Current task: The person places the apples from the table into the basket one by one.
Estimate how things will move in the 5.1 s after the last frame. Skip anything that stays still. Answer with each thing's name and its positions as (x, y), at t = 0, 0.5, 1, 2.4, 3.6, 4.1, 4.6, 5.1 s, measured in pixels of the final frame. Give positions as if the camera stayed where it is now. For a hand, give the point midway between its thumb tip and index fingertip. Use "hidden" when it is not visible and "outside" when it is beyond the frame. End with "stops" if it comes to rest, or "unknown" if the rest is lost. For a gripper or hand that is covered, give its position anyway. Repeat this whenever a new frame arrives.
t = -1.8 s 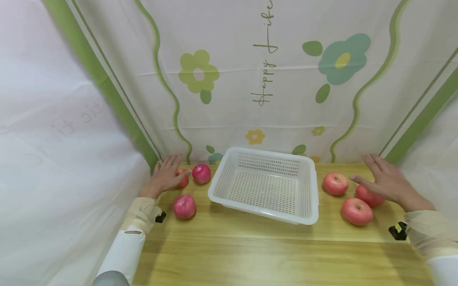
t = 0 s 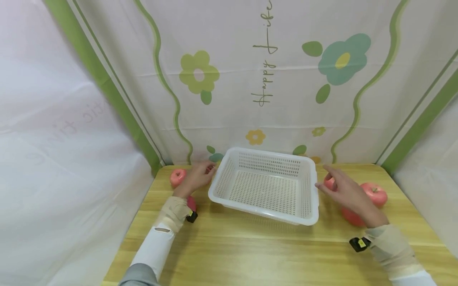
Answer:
left hand: (216, 168) (222, 169) (224, 170) (221, 178) (219, 182) stops
right hand: (322, 176) (310, 180) (309, 184) (311, 178) (311, 185) (322, 171) (335, 171) (333, 177)

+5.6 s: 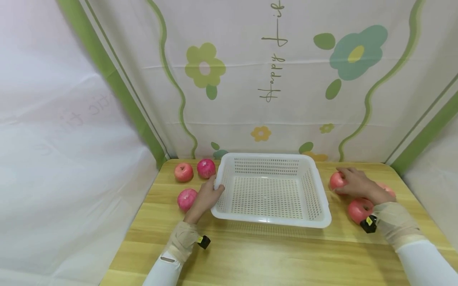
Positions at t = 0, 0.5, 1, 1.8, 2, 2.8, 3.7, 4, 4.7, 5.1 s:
red apple: (341, 182) (340, 181) (340, 182) (339, 182) (339, 182) (338, 178) (333, 169) (333, 167) (330, 164) (322, 162)
right hand: (339, 180) (339, 180) (339, 180) (338, 180) (337, 181) (336, 176) (331, 169) (331, 166) (326, 163) (320, 161)

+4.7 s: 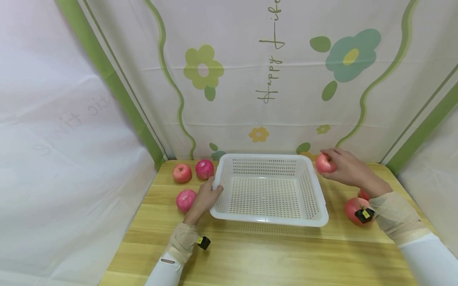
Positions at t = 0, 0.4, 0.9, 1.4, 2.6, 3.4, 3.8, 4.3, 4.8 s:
red apple: (326, 164) (319, 163) (314, 161) (308, 163) (291, 163) (280, 164) (274, 165) (267, 168) (259, 170)
right hand: (323, 163) (317, 161) (312, 161) (306, 162) (288, 163) (277, 165) (271, 165) (264, 168) (256, 171)

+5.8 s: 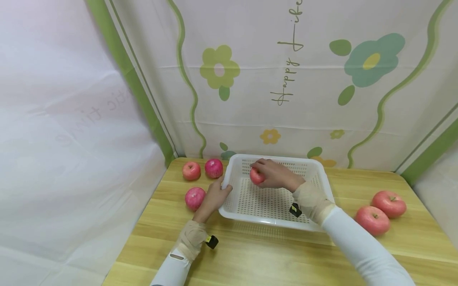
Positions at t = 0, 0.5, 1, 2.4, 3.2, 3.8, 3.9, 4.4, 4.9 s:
red apple: (258, 176) (254, 177) (249, 177) stops
right hand: (254, 176) (250, 177) (245, 177) (242, 180) (242, 180) (243, 179) (244, 179) (248, 177) (253, 178)

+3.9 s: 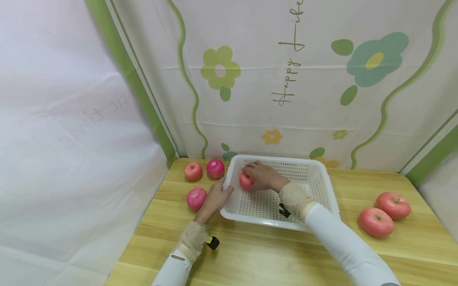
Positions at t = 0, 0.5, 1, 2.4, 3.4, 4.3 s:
right hand: (245, 180) (249, 177) (255, 179) (277, 178) (302, 178) (322, 181)

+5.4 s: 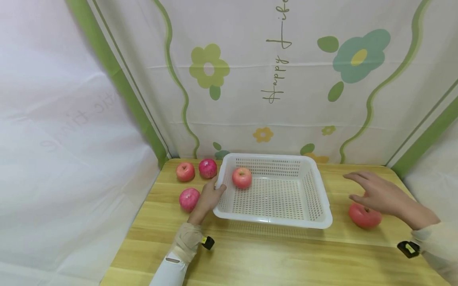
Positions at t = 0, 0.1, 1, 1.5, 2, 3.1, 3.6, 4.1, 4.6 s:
red apple: (365, 215) (365, 215) (365, 215) (363, 214) (362, 214) (362, 213) (362, 212) (364, 205) (364, 199)
right hand: (349, 189) (351, 191) (359, 211) (359, 216) (359, 216) (358, 216) (359, 214) (359, 208) (360, 202)

